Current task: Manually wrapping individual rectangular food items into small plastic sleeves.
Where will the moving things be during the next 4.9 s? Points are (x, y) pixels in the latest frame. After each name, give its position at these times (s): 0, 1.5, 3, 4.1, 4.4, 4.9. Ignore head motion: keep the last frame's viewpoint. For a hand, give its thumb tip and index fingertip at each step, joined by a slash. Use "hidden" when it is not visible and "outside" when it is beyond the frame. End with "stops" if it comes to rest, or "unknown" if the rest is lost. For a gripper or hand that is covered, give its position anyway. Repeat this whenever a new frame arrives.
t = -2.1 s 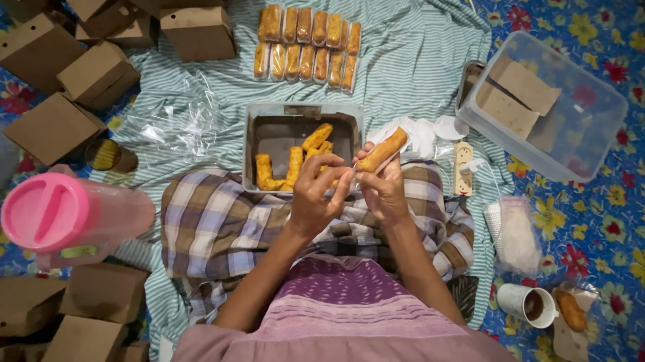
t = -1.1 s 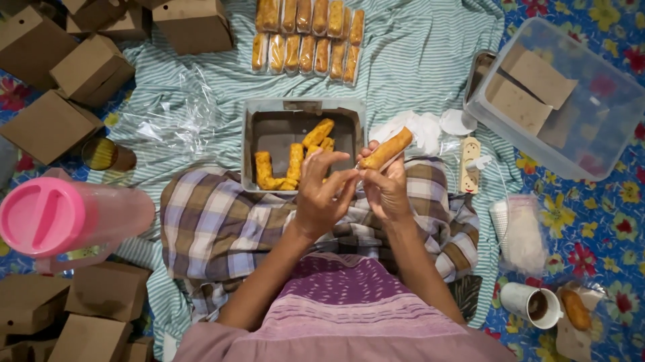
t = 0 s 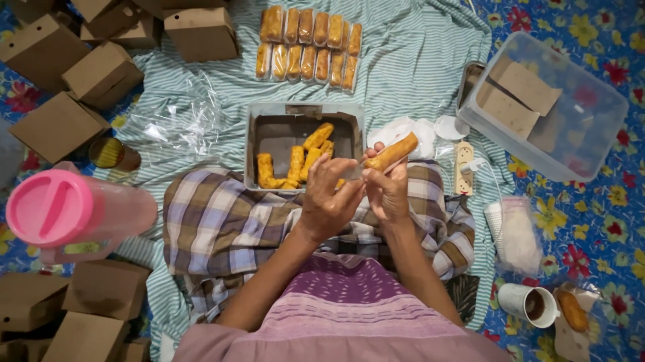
golden fried roll in clear plastic sleeve with white liner: (391, 153) (400, 146) (398, 155) (400, 146) (409, 144) (404, 151)
left hand: (365, 183)/(361, 184) (360, 169)/(358, 170) (363, 179)/(366, 170) (366, 175)/(370, 173) (366, 182)/(365, 179) (370, 178)/(367, 172)
right hand: (359, 171)/(388, 149) (371, 165)/(404, 128) (368, 174)/(403, 132) (368, 165)/(405, 128) (378, 161)/(413, 125) (373, 168)/(401, 130)

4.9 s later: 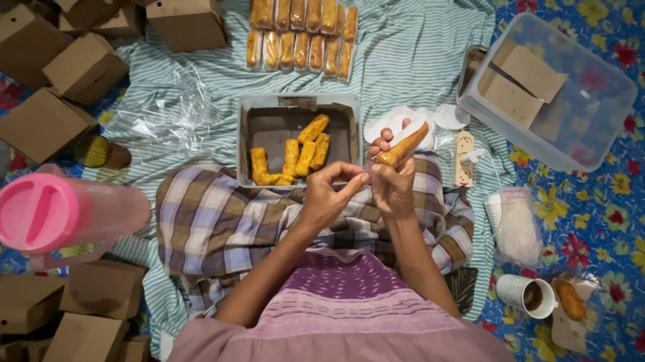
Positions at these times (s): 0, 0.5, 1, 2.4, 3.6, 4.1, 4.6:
left hand: (367, 176)/(364, 169) (370, 184)/(366, 181) (360, 200)/(350, 192) (369, 175)/(362, 161) (366, 176)/(362, 171) (364, 174)/(367, 172) (365, 173)/(370, 174)
right hand: (370, 165)/(399, 125) (369, 168)/(396, 128) (370, 169)/(393, 128) (402, 145)/(386, 126) (369, 170)/(406, 121) (366, 165)/(401, 122) (366, 158)/(402, 118)

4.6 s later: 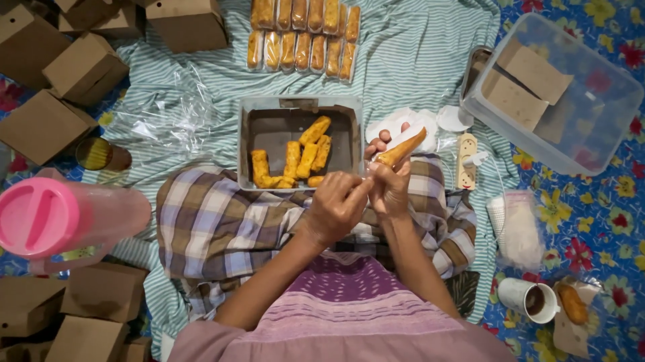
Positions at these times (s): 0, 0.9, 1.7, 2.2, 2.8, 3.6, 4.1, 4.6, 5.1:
golden fried roll in clear plastic sleeve with white liner: (401, 149) (392, 155) (379, 154) (374, 152) (363, 158) (346, 165) (336, 170) (334, 177) (329, 185)
left hand: (366, 184)/(372, 185) (368, 197)/(364, 180) (367, 197)/(363, 190) (361, 181)/(357, 187) (345, 185)/(351, 185) (329, 189)/(319, 197) (323, 182)/(315, 193) (329, 195)/(314, 197) (321, 178)/(307, 156)
right hand: (367, 166)/(404, 125) (367, 191)/(390, 127) (387, 150)/(365, 139) (380, 151)/(358, 145) (364, 160)/(347, 156) (350, 165)/(335, 168) (342, 171)/(323, 173) (332, 180)/(319, 174) (322, 193)/(321, 175)

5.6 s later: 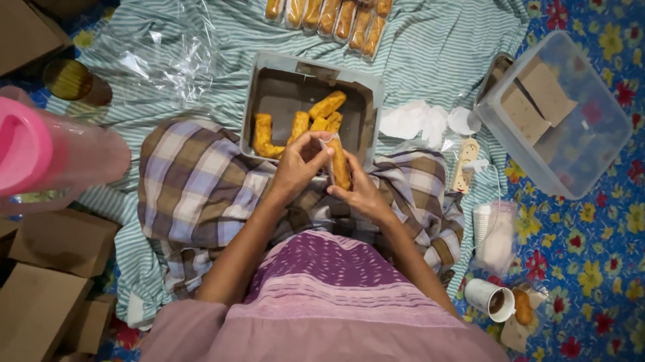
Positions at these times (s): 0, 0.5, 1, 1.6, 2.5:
golden fried roll in clear plastic sleeve with white liner: (339, 163) (347, 165) (357, 172) (370, 162) (344, 157)
left hand: (333, 150)/(330, 134) (345, 148)/(340, 133) (351, 153)/(346, 141) (356, 172)/(349, 164) (344, 175)/(342, 170)
right hand: (328, 193)/(339, 149) (343, 191)/(357, 144) (352, 200)/(360, 157) (358, 189)/(374, 154) (346, 185)/(352, 154)

